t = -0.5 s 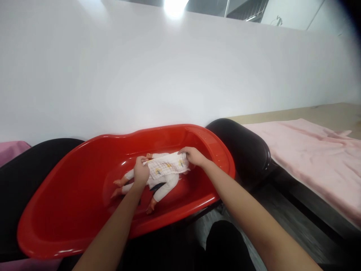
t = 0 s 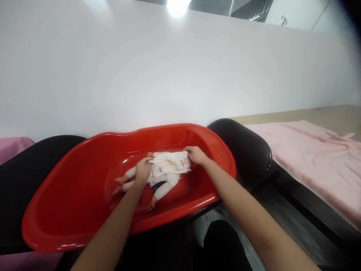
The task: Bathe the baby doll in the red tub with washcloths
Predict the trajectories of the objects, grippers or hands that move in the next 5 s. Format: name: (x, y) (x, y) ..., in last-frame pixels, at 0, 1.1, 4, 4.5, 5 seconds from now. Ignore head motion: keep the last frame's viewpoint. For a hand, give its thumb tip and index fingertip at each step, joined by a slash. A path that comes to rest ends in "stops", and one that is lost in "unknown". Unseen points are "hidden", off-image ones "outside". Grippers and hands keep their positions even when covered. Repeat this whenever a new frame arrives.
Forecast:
white patterned washcloth: (170, 163) (167, 163) (174, 171) (172, 170) (171, 167)
right hand: (189, 154)/(182, 154) (185, 152)/(184, 150) (178, 160)/(179, 162) (177, 166)/(177, 169) (177, 178)/(167, 166)

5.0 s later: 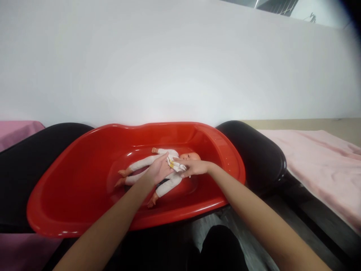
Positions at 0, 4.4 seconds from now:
white patterned washcloth: (177, 165) (187, 152)
left hand: (172, 154)/(179, 158) (186, 167)/(186, 157)
right hand: (182, 177)/(172, 164) (184, 152)/(186, 159)

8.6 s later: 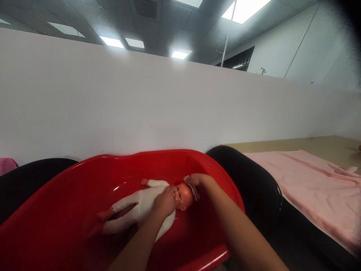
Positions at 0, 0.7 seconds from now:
white patterned washcloth: (192, 188) (179, 188)
right hand: (183, 179)/(190, 188) (185, 205)/(175, 186)

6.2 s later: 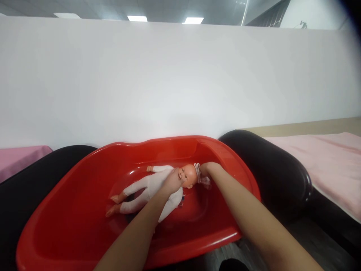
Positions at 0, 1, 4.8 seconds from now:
white patterned washcloth: (200, 175) (181, 166) hidden
right hand: (199, 182)/(201, 183) (186, 166)/(185, 167) (189, 186)/(185, 174)

